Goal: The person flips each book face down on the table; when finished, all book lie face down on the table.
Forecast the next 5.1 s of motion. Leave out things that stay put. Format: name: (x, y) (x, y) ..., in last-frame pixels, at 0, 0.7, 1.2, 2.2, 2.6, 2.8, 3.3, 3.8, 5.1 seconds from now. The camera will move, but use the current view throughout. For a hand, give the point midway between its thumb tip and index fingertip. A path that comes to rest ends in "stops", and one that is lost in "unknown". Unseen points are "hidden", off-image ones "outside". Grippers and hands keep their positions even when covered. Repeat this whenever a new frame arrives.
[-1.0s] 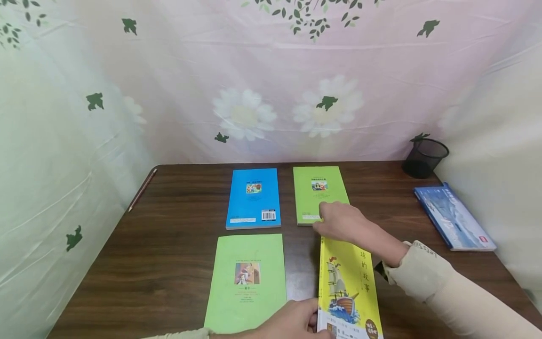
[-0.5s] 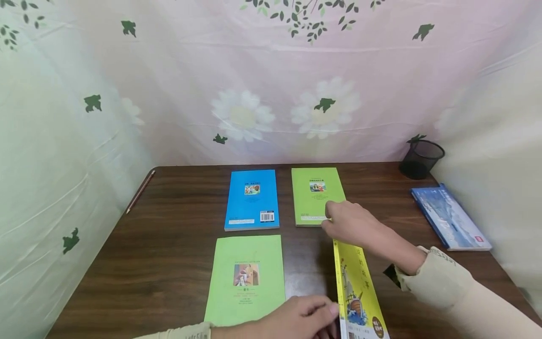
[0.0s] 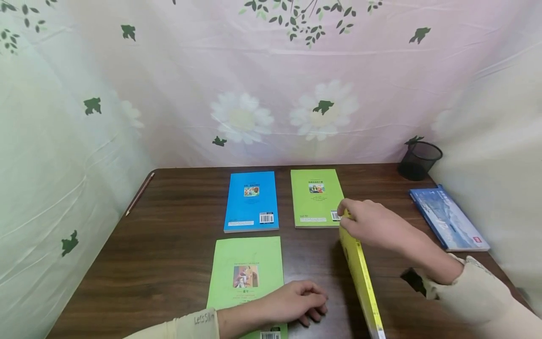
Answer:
yellow book: (361, 280) (357, 273) (349, 265) (353, 258) (355, 262) (355, 264) (351, 273) (347, 281) (344, 287)
left hand: (332, 305) (333, 297) (338, 293) (337, 292) (329, 302) (328, 308) (327, 324) (323, 333) (317, 332)
right hand: (346, 219) (357, 208) (357, 197) (368, 188) (370, 198) (369, 201) (365, 214) (360, 229) (361, 240)

